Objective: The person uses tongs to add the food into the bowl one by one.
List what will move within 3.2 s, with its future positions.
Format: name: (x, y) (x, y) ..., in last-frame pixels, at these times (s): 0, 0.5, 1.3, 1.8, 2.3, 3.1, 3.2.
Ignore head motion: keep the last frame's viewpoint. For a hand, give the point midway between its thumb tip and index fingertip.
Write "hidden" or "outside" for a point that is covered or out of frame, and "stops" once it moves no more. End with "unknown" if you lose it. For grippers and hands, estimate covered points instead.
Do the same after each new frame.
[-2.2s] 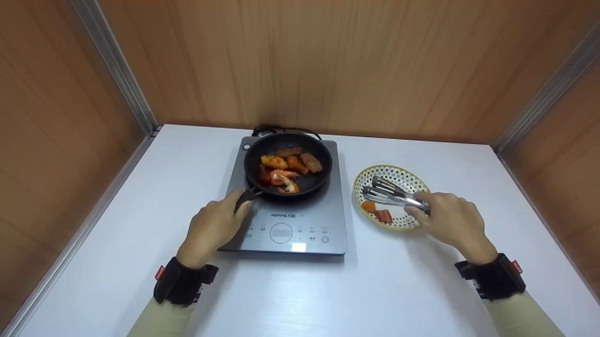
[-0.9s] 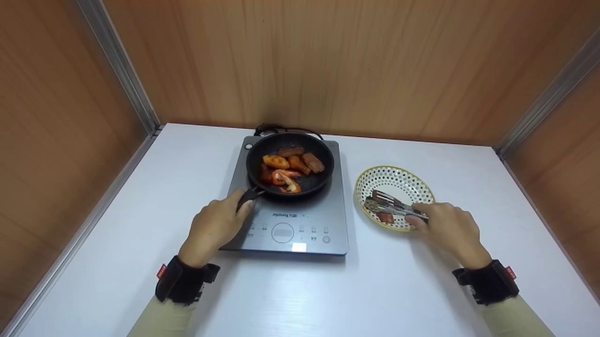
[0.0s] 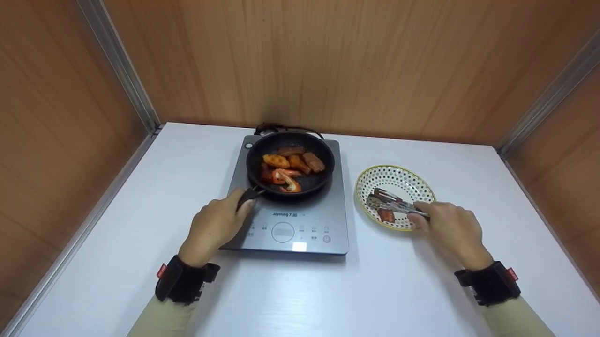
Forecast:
metal tongs: (399, 205) (395, 192) (352, 168) (334, 170) (327, 173) (325, 173) hidden
orange food chunk: (372, 200) (368, 185) (324, 166) (307, 172) (301, 176) (300, 178) hidden
right hand: (407, 212) (404, 200) (362, 178) (343, 177) (337, 180) (334, 181) unknown

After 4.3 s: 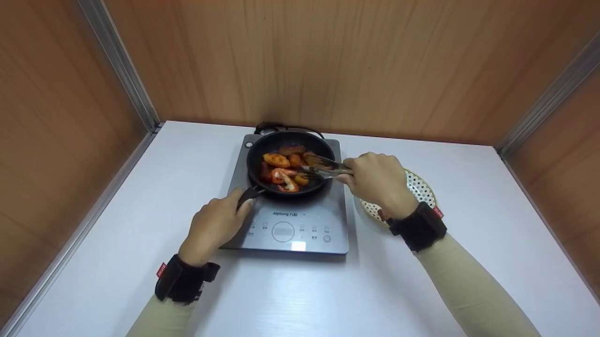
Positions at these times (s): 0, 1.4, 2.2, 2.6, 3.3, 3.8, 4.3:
metal tongs: (333, 168) (418, 210) (415, 210) (414, 209) (413, 207) (407, 192) (367, 168)
small reddish meat piece: (382, 214) (382, 214) (384, 213) (384, 212) (384, 208) (376, 190) (337, 167)
right hand: (339, 177) (426, 213) (423, 214) (422, 214) (424, 212) (417, 197) (381, 174)

